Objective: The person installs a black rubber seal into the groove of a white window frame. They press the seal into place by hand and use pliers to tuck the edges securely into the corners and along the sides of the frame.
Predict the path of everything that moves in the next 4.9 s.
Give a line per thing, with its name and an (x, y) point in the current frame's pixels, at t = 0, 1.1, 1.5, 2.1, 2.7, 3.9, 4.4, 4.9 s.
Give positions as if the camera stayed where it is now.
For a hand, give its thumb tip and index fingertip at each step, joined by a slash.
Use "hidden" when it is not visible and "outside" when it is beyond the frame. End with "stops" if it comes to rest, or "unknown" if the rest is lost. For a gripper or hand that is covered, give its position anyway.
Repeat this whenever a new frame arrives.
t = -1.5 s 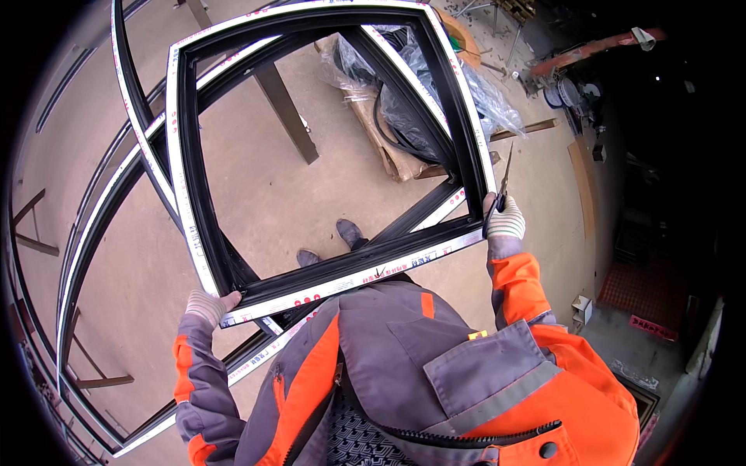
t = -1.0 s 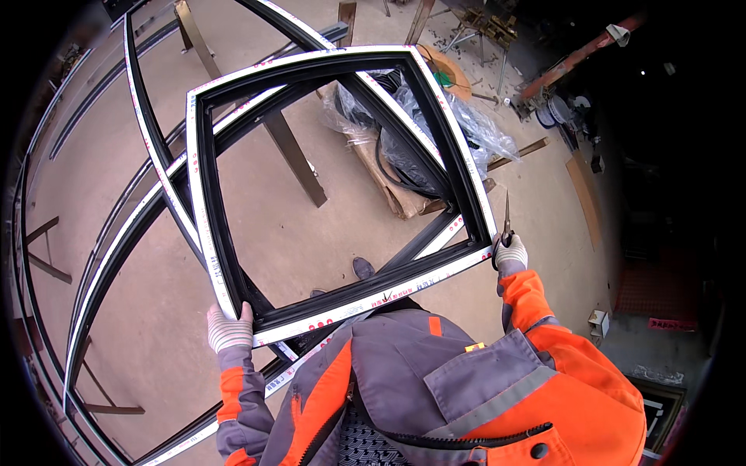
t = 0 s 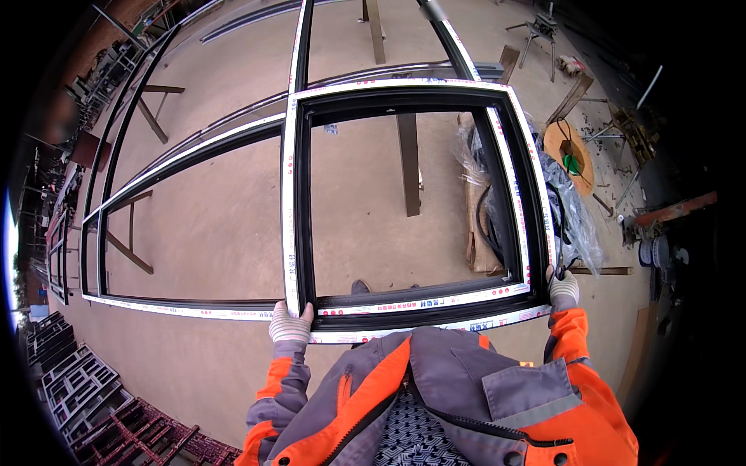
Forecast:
small white window frame with black seal: (417, 204) (394, 200) (399, 203) (408, 216) (412, 188) (395, 186) (387, 194) (356, 193)
dark-handled scissors: (558, 268) (569, 271) (502, 300) (503, 299) (524, 221) (520, 291) (524, 244) (339, 234)
left hand: (309, 306)/(293, 308) (318, 298)/(296, 300) (317, 288)/(295, 283) (322, 291)/(309, 290) (363, 285)/(354, 291) (301, 214)/(297, 228) (316, 252)/(317, 263) (295, 246)/(288, 246)
right hand: (550, 268)/(558, 273) (559, 264)/(561, 274) (499, 286)/(500, 289) (492, 292)/(493, 299) (513, 220)/(516, 227) (505, 289)/(509, 289) (506, 249)/(514, 253) (336, 242)/(355, 238)

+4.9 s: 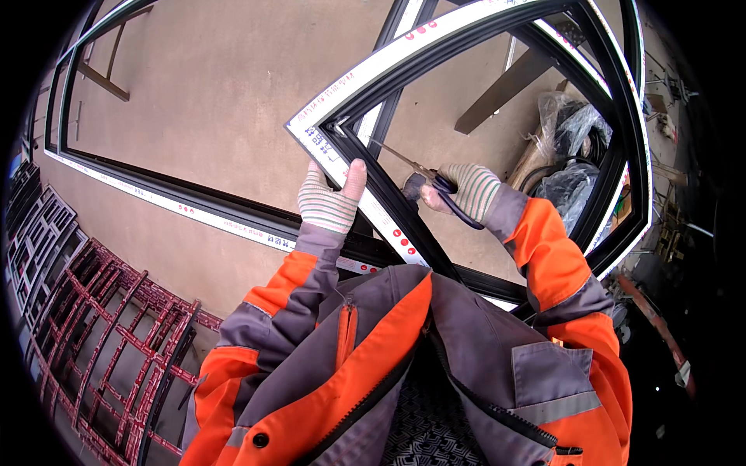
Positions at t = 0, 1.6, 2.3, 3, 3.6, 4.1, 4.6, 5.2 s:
small white window frame with black seal: (484, 146) (445, 142) (444, 146) (449, 148) (446, 146) (450, 143) (447, 152) (451, 152)
dark-handled scissors: (429, 177) (412, 146) (410, 148) (404, 144) (407, 150) (441, 155) (403, 157) (400, 155)
left hand: (360, 165)/(343, 151) (367, 168)/(349, 147) (367, 169)/(350, 150) (369, 169)/(352, 155) (372, 168)/(357, 154) (373, 170)/(357, 158) (366, 165)/(354, 155) (365, 169)/(349, 154)
right hand: (424, 192)/(444, 192) (401, 165)/(427, 164) (408, 155)/(428, 149) (409, 151)/(419, 147) (409, 157)/(417, 152) (447, 158)/(448, 162) (396, 161)/(405, 169) (406, 164)/(418, 164)

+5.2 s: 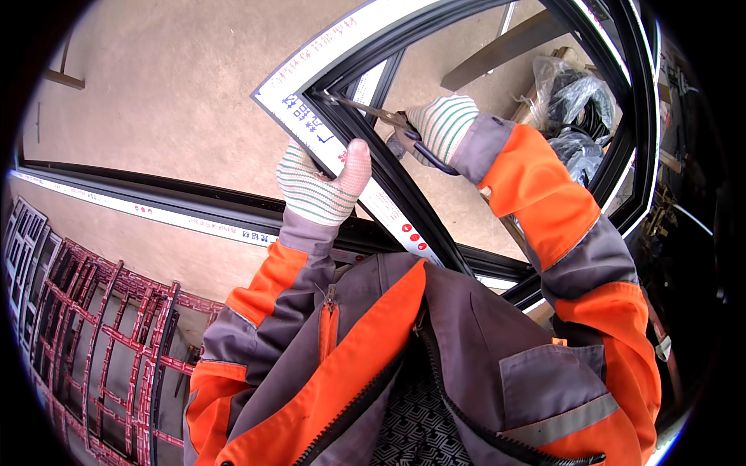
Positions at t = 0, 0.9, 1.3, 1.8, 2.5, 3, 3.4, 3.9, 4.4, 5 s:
dark-handled scissors: (399, 122) (396, 127) (410, 134) (411, 125) (416, 122) (416, 123) (415, 122) (408, 129) (404, 139) (408, 143)
right hand: (406, 134)/(419, 133) (391, 143)/(407, 147) (409, 151)/(422, 145) (402, 142)/(426, 136) (401, 142)/(436, 136) (399, 141)/(446, 138) (403, 135)/(440, 134) (402, 141)/(426, 141) (395, 146)/(414, 146) (408, 153)/(430, 151)

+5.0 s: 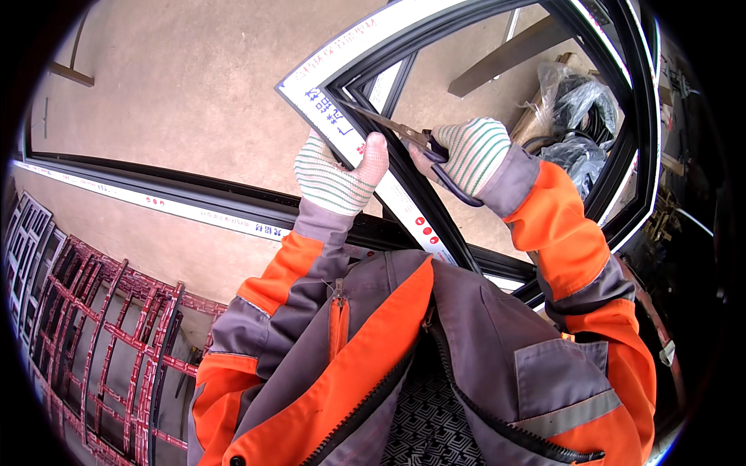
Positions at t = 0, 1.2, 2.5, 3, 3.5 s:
small white window frame with black seal: (484, 128) (482, 131) (482, 132) (516, 138) (559, 149)
dark-handled scissors: (420, 141) (421, 121) (423, 132) (485, 190) (538, 273)
left hand: (382, 138)/(359, 118) (382, 139)/(358, 121) (382, 136)/(357, 116) (308, 102)/(277, 106) (383, 48)/(346, 20)
right hand: (420, 150)/(441, 149) (433, 139)/(452, 117) (418, 144)/(425, 149) (474, 202)/(477, 207) (528, 276)/(527, 283)

